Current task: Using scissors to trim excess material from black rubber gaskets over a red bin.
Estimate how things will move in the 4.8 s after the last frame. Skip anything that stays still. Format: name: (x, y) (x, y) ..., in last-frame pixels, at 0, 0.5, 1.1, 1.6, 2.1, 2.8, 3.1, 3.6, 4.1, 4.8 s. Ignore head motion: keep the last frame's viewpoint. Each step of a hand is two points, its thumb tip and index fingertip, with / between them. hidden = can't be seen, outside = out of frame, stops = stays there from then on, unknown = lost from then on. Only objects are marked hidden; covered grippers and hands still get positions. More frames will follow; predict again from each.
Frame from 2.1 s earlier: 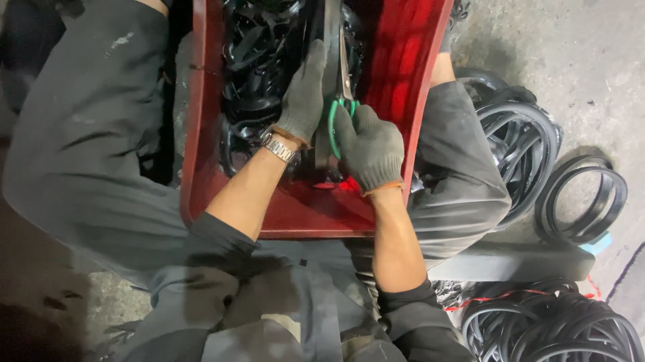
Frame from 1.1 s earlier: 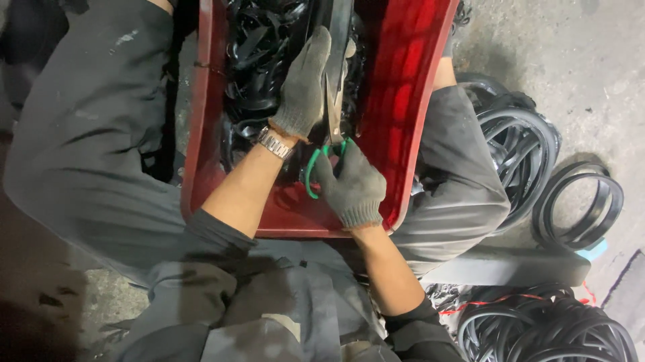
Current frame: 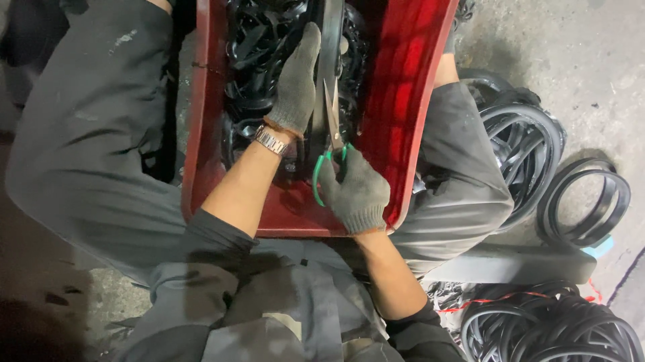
green-handled scissors: (336, 141) (338, 111) (338, 133) (342, 143) (339, 121) (369, 108) (339, 147) (345, 117) (335, 152) (369, 121)
left hand: (311, 28)/(340, 46) (318, 40)/(341, 53) (306, 18)/(339, 31) (319, 30)/(349, 43) (322, 37)/(345, 46) (323, 48)/(348, 59) (316, 37)/(342, 44) (319, 42)/(344, 46) (307, 32)/(335, 49) (304, 29)/(337, 50)
right hand: (324, 160)/(339, 159) (322, 136)/(341, 139) (329, 154)/(345, 159) (329, 163)/(346, 156) (322, 143)/(343, 148) (364, 121)/(368, 129) (330, 164)/(343, 158) (331, 141)/(348, 145) (329, 168)/(338, 162) (363, 134)/(364, 143)

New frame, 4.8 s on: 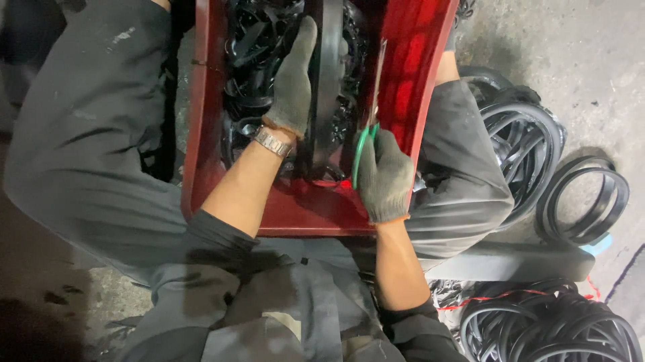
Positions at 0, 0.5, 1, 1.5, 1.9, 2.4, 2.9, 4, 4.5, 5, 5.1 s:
green-handled scissors: (373, 119) (342, 170) (335, 135) (372, 123) (364, 124) (377, 130) (464, 189) (614, 238) (475, 254) (442, 209) (445, 207)
black rubber gasket: (326, 80) (337, 74) (329, 66) (306, 73) (270, 51) (379, 67) (427, 36) (552, 162) (565, 210) stops
black rubber gasket: (510, 164) (510, 164) (510, 164) (510, 164) (510, 164) (510, 164) (510, 164) (510, 164) (510, 164) (510, 164) (511, 180)
left hand: (308, 26)/(341, 47) (319, 24)/(360, 39) (309, 26)/(342, 42) (324, 28)/(329, 47) (274, 36)/(236, 21) (387, 42)/(469, 8) (446, 42)/(494, 6) unknown
right hand: (366, 132)/(367, 141) (333, 192)/(343, 182) (321, 152)/(341, 144) (366, 140)/(364, 138) (361, 142)/(355, 138) (367, 142)/(358, 144) (469, 201)/(416, 174) (612, 211)/(612, 214) (475, 235)/(468, 232) (440, 197)/(429, 206) (443, 194)/(432, 204)

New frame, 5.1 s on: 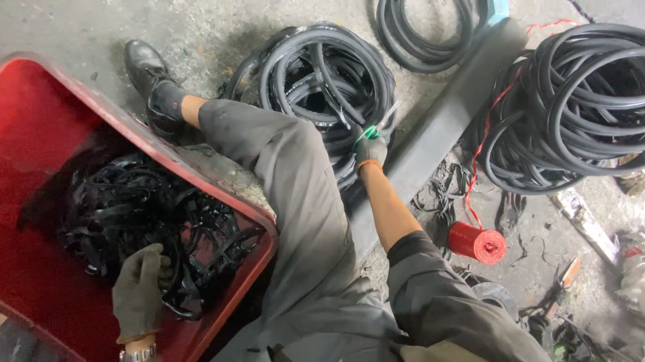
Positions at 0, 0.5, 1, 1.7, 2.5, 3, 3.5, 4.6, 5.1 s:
green-handled scissors: (377, 128) outside outside (155, 192) (214, 181) (214, 195) (199, 194) (202, 200) (191, 192)
black rubber gasket: (326, 85) (310, 22) (88, 98) (25, 327) outside outside outside (9, 330) (14, 333)
left hand: (152, 249)/(155, 248) (156, 251)/(163, 247) (140, 260)/(150, 244) (127, 220)/(139, 219) (146, 238)/(150, 220) (62, 243)/(99, 223) (144, 253)/(160, 240) (41, 253)/(79, 234) (158, 245)/(163, 236)
right hand: (358, 126)/(370, 137) outside (229, 40)/outside (154, 239)/(156, 210) (222, 231)/(199, 206) (224, 246)/(201, 209) (199, 228)/(196, 212) (217, 221)/(189, 208) (192, 218)/(188, 202)

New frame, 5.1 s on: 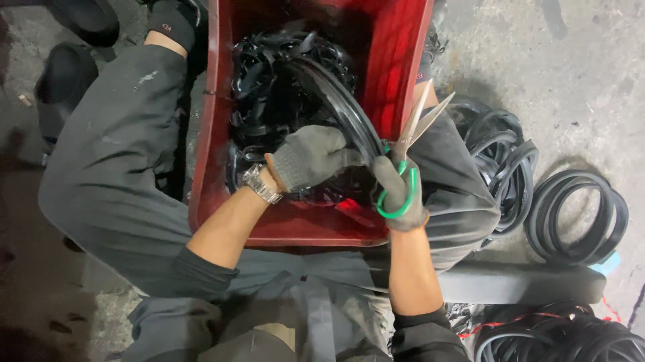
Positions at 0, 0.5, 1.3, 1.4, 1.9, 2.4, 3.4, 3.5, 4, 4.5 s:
green-handled scissors: (400, 153) (505, 171) (498, 186) (495, 186) (497, 180) (414, 169) (529, 218) (518, 206) (493, 183) (541, 208)
black rubber gasket: (331, 131) (392, 123) (391, 124) (389, 125) (397, 133) (322, 130) (404, 122) (403, 115) (389, 136) (402, 135)
left hand: (361, 159)/(353, 152) (299, 142)/(283, 142) (322, 63)/(302, 75) (320, 69)/(303, 82) (347, 161)/(338, 147) (418, 272)/(405, 257) (319, 91)/(305, 105) (318, 105)/(309, 111) (314, 143)/(312, 141) (306, 160)/(318, 141)
right hand: (385, 168)/(376, 148) (489, 178)/(468, 167) (484, 197)/(482, 171) (482, 196)/(470, 181) (489, 195)/(458, 185) (445, 185)/(411, 184) (506, 217)/(508, 214) (497, 220)/(497, 219) (481, 198)/(443, 189) (464, 191)/(441, 187)

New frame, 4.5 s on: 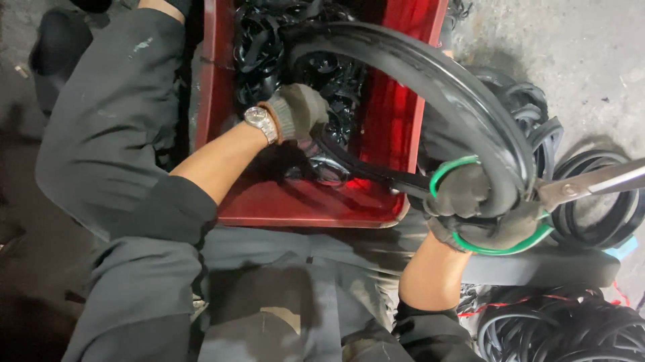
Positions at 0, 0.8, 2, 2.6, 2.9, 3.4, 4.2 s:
green-handled scissors: (550, 194) (521, 172) (408, 163) (391, 158) (391, 146) (385, 163) (384, 131)
black rubber gasket: (405, 116) (400, 107) (343, 155) (337, 163) (324, 119) (317, 114) (337, 115)
left hand: (303, 143)/(316, 123) (378, 145)/(378, 156) (351, 96)/(348, 95) (355, 145)/(347, 140) (357, 150)/(350, 139) (345, 143)/(339, 141) (355, 148)/(323, 149)
right hand: (470, 176)/(445, 171) (439, 171)/(426, 162) (400, 172)/(385, 150) (381, 161)/(362, 145) (365, 152)/(358, 141) (336, 162)/(345, 144) (362, 134)/(345, 134)

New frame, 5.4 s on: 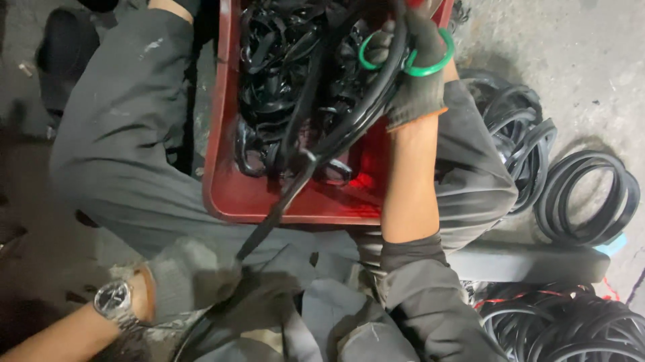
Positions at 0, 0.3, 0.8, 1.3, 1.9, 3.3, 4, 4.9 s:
green-handled scissors: (415, 35) (412, 52) (411, 68) (408, 91) (367, 80) (436, 48) (471, 22) (433, 67)
black rubber gasket: (348, 80) (353, 84) (357, 82) (356, 78) (338, 83) (369, 63) (394, 45) (385, 55)
short black rubber strip: hidden hidden hidden hidden hidden (360, 146) (306, 188) hidden
left hand: (232, 278)/(228, 277) (323, 192)/(292, 136) (344, 152)/(328, 144) (361, 146)/(359, 140) (330, 185)/(334, 176) (362, 186)/(358, 188) (274, 178)/(273, 182) (377, 118)/(365, 109)
right hand: (418, 15)/(393, 29) (424, 25)/(400, 35) (413, 59)/(376, 76) (394, 85)/(367, 98) (358, 70)/(343, 81) (438, 39)/(415, 52) outside/(471, 4) (428, 60)/(393, 71)

